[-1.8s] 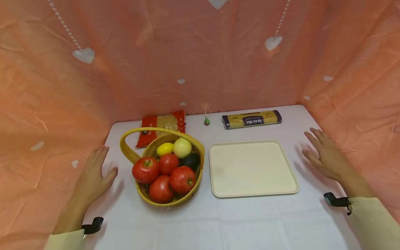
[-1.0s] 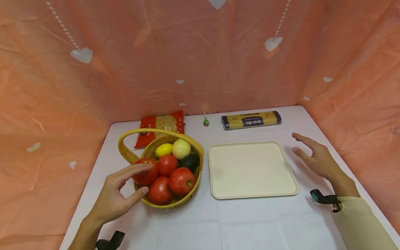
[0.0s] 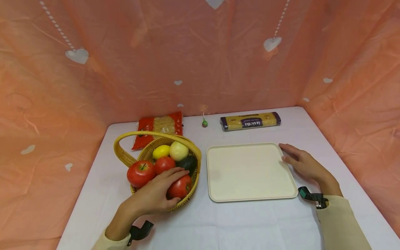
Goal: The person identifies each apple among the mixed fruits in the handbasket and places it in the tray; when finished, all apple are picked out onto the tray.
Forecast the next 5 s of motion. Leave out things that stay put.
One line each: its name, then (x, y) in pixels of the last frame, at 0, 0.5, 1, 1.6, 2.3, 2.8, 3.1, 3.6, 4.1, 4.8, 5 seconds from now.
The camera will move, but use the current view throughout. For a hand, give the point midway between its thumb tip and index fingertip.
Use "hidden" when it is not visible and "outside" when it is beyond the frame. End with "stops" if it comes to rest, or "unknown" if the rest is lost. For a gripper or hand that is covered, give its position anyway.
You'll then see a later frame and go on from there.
red apple: (179, 185) (180, 180) (200, 186) (241, 179) (261, 159) (272, 153) stops
left hand: (182, 186) (183, 178) (200, 184) (242, 178) (261, 157) (272, 151) (272, 150) (266, 163) (220, 182) (128, 171) (132, 169)

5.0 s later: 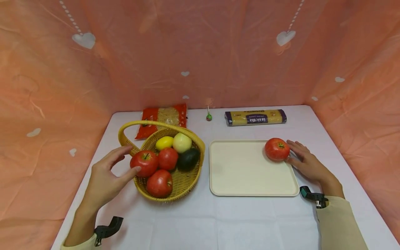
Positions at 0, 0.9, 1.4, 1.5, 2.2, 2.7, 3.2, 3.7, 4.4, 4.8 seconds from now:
red apple: (144, 163) (147, 162) (179, 170) (188, 174) (249, 180) (270, 175) (283, 174) stops
left hand: (135, 158) (146, 160) (179, 170) (187, 174) (249, 180) (271, 173) (283, 173) (275, 178) (214, 193) (171, 186)

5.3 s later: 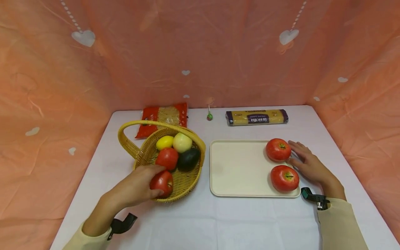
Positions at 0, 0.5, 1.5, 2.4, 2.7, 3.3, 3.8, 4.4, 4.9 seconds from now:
red apple: (161, 184) (162, 184) (186, 175) (245, 165) (252, 160) (253, 151) stops
left hand: (163, 182) (165, 184) (185, 177) (244, 164) (251, 158) (252, 148) (252, 146) (249, 166) (208, 182)

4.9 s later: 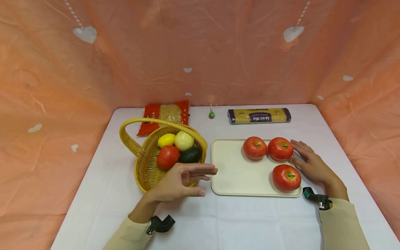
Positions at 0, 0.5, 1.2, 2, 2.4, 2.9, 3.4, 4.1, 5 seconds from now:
red apple: (168, 158) (168, 158) (168, 157) (169, 168) (168, 166) (173, 169) (198, 181) (240, 181) (257, 174)
left hand: (208, 180) (166, 158) (166, 155) (170, 165) (170, 164) (176, 169) (200, 183) (241, 181) (258, 172)

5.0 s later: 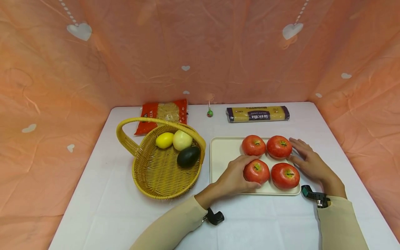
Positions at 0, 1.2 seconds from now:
left hand: (258, 171) (243, 170)

